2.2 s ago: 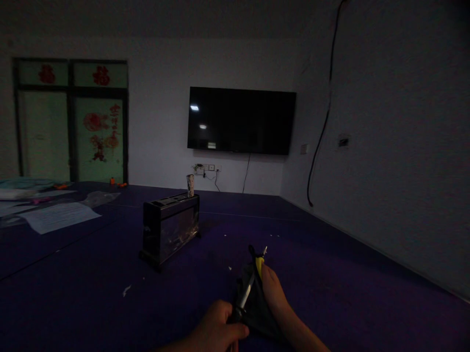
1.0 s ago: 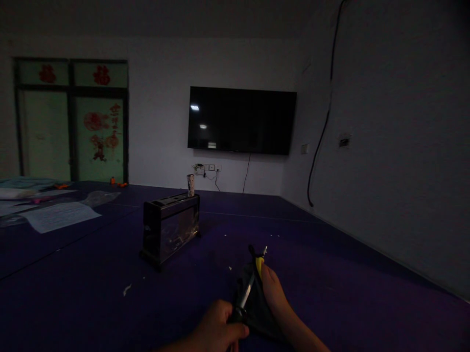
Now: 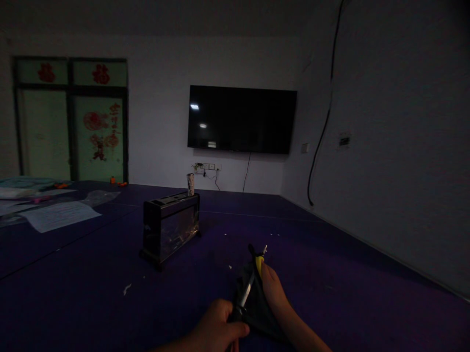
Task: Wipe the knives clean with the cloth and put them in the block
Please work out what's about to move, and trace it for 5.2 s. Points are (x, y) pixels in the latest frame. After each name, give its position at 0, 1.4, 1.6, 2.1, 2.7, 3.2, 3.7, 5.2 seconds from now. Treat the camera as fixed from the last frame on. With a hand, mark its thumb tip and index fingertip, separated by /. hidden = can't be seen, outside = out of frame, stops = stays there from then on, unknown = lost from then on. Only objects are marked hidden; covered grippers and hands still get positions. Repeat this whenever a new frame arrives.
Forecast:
steel knife with dark handle: (249, 286) (249, 287) (248, 287) (248, 287) (249, 287) (248, 287) (248, 286) (254, 295)
left hand: (247, 330)/(241, 334) (248, 331)/(241, 334) (248, 330)/(241, 336) (250, 329)/(242, 335) (250, 328)/(241, 332) (251, 330)/(241, 336) (248, 329)/(241, 335) (242, 348)/(241, 347)
right hand: (259, 260)/(254, 274) (259, 260)/(254, 274) (259, 260)/(254, 274) (258, 260)/(254, 274) (259, 260)/(256, 275) (258, 260)/(254, 275) (257, 261)/(253, 274) (279, 255)/(271, 261)

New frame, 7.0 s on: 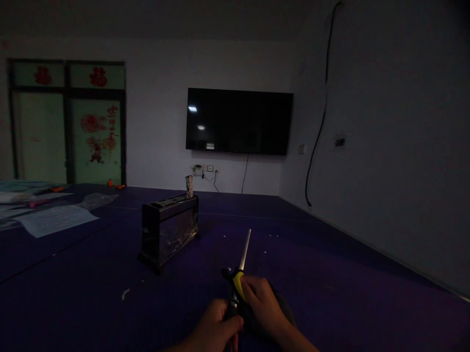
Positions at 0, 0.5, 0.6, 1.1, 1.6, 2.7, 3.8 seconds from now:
steel knife with dark handle: (240, 273) (242, 273) (244, 278) (243, 277) (246, 278) (252, 288) (254, 293)
gray and yellow cloth: (245, 298) (245, 299) (248, 299) (248, 300) (250, 299) (257, 300) (262, 300)
left hand: (241, 319)/(241, 325) (244, 322)/(241, 326) (245, 326)/(241, 331) (245, 327)/(244, 333) (246, 331)/(243, 336) (243, 344)/(244, 349) (242, 349)/(242, 350)
right hand: (239, 280)/(243, 299) (239, 279)/(247, 299) (244, 273)/(248, 292) (244, 273)/(249, 294) (246, 272)/(251, 293) (259, 263)/(256, 275) (268, 259)/(263, 269)

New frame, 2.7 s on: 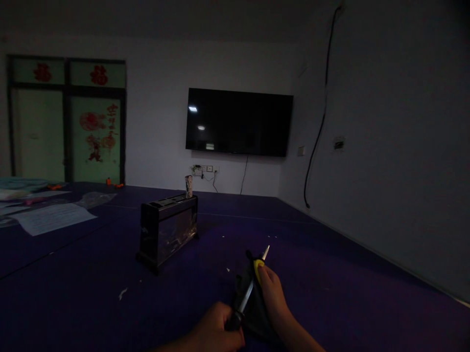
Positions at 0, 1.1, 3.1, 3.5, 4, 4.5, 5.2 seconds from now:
steel knife with dark handle: (250, 288) (252, 294) (253, 300) (253, 300) (253, 297) (252, 298) (245, 283)
left hand: (241, 345)/(241, 350) (240, 350)/(240, 351) outside outside (237, 351)/outside outside (243, 337)/(241, 340)
right hand: (258, 264)/(255, 276) (267, 260)/(261, 270) (276, 263)/(269, 267) (278, 260)/(268, 267) (274, 261)/(264, 267) (274, 260)/(263, 270) (252, 266)/(248, 279)

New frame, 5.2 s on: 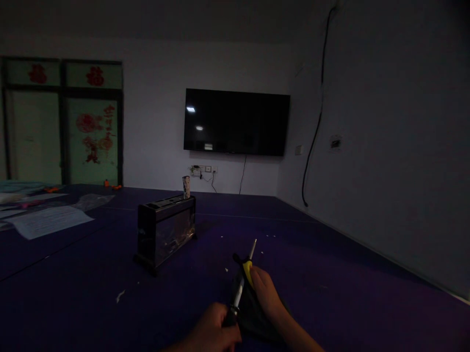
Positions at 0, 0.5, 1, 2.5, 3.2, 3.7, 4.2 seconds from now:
left hand: (240, 338)/(238, 341) (241, 333)/(238, 341) (240, 332)/(237, 340) (238, 347)/(237, 351) stops
right hand: (249, 266)/(245, 279) (248, 267)/(243, 280) (247, 268)/(243, 282) (259, 262)/(254, 275) stops

